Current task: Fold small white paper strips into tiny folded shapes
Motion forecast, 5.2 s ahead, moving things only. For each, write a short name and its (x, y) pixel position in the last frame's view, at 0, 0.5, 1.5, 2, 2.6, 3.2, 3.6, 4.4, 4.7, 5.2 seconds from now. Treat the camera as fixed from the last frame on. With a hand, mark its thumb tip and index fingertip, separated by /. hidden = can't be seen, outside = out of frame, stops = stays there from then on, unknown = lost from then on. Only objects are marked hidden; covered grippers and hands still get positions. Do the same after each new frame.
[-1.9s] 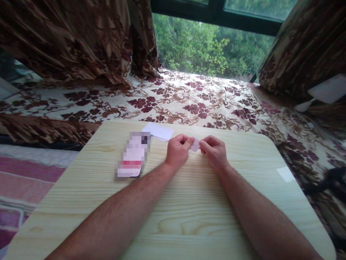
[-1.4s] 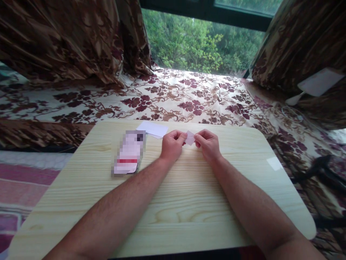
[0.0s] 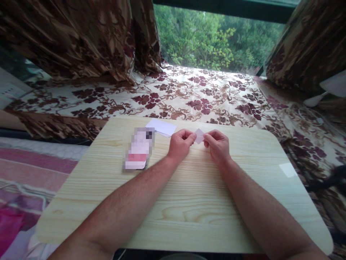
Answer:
small folded white paper: (199, 136) (200, 136) (199, 137) (199, 138) (200, 143) (202, 145) (203, 142) (203, 142) (205, 142) (200, 141)
left hand: (197, 134)/(195, 139) (196, 135)/(195, 140) (195, 135)/(194, 141) (196, 134)/(196, 138) (199, 137)/(197, 143) (201, 139)/(199, 145) (179, 129)/(173, 116) (162, 127)/(150, 117) (201, 136)/(197, 135) (204, 143)/(200, 144)

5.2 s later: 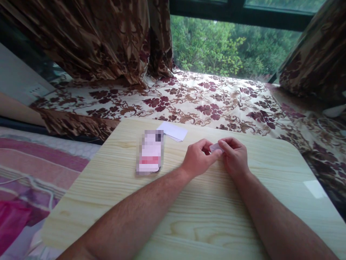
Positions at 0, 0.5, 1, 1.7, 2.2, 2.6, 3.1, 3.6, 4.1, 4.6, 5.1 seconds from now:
left hand: (221, 151)/(215, 151) (215, 146)/(211, 150) (216, 145)/(213, 149) (214, 146)/(212, 149) (214, 144)/(211, 148) (213, 142)/(212, 139) (213, 145)/(212, 139) (214, 144)/(213, 140) (214, 143)/(214, 141) (211, 145)/(213, 141) (207, 145)/(212, 140)
right hand: (220, 141)/(222, 143) (219, 143)/(220, 146) (217, 145)/(218, 148) (215, 147)/(217, 151) (217, 145)/(217, 150) (219, 145)/(217, 145) (219, 145)/(220, 144) (219, 145)/(220, 144) (213, 148)/(215, 141) (219, 141)/(218, 140) (220, 142)/(218, 139)

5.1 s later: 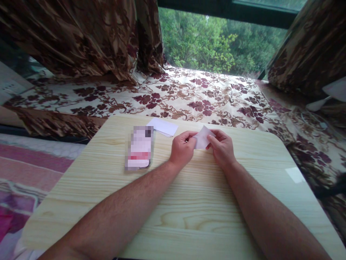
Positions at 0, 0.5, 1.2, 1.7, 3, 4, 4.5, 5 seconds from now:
left hand: (195, 139)/(200, 134) (198, 138)/(201, 136) (202, 139)/(200, 134) (201, 138)/(198, 135) (204, 142)/(201, 138) (202, 142)/(202, 137) stops
right hand: (208, 136)/(206, 132) (207, 139)/(206, 136) (208, 138)/(207, 131) (206, 137)/(205, 143) (204, 138)/(205, 141) stops

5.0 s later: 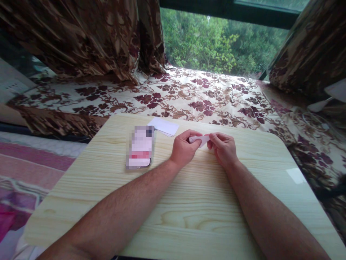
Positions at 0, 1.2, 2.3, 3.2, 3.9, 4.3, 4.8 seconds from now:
right hand: (211, 134)/(208, 140) (209, 134)/(210, 138) (211, 134)/(209, 141) (208, 135)/(209, 142) (206, 141)/(206, 140) (206, 142)/(205, 136) (205, 140)/(202, 133)

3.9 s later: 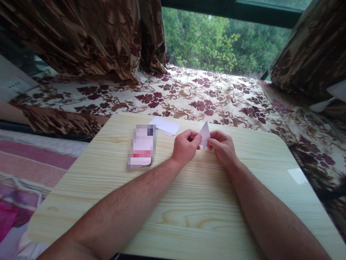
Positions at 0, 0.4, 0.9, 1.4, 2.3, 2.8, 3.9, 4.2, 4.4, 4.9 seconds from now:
small folded white paper: (204, 136) (203, 135) (198, 134) (198, 134) (200, 132) (206, 133) (205, 142) (204, 141) (205, 144) (207, 144)
left hand: (202, 136)/(201, 140) (202, 134)/(200, 137) (201, 134)/(199, 140) (201, 133)/(200, 139) (198, 133)/(197, 138) (196, 130)/(201, 131) (204, 140)/(205, 136) (206, 141)/(205, 135) (206, 142)/(207, 137) (203, 144)/(207, 138)
right hand: (208, 141)/(208, 140) (207, 142)/(206, 135) (207, 139)/(204, 132) (206, 140)/(204, 132) (210, 137)/(212, 132) (212, 134)/(211, 132) (209, 139)/(208, 140) (208, 140)/(207, 139) (210, 141)/(209, 141) (213, 142)/(210, 141)

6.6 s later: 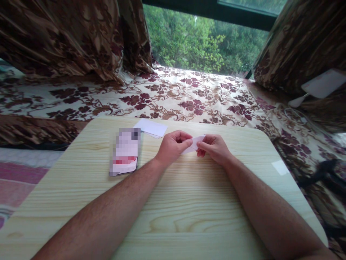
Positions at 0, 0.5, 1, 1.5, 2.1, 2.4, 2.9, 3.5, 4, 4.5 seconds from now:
left hand: (194, 141)/(192, 139) (195, 144)/(193, 139) (194, 146)/(195, 140) (195, 147)/(195, 141) (195, 148)/(195, 142) (195, 148)/(194, 142) (195, 148)/(194, 142) (195, 146)/(192, 141) (192, 139)/(191, 141) (190, 135)/(189, 137)
right hand: (196, 143)/(198, 148) (197, 143)/(199, 148) (198, 141)/(199, 145) (201, 139)/(201, 146) (200, 140)/(200, 146) (199, 140)/(200, 146) (197, 142)/(199, 146) (203, 135)/(202, 147) (207, 132)/(201, 138) (198, 137)/(199, 143)

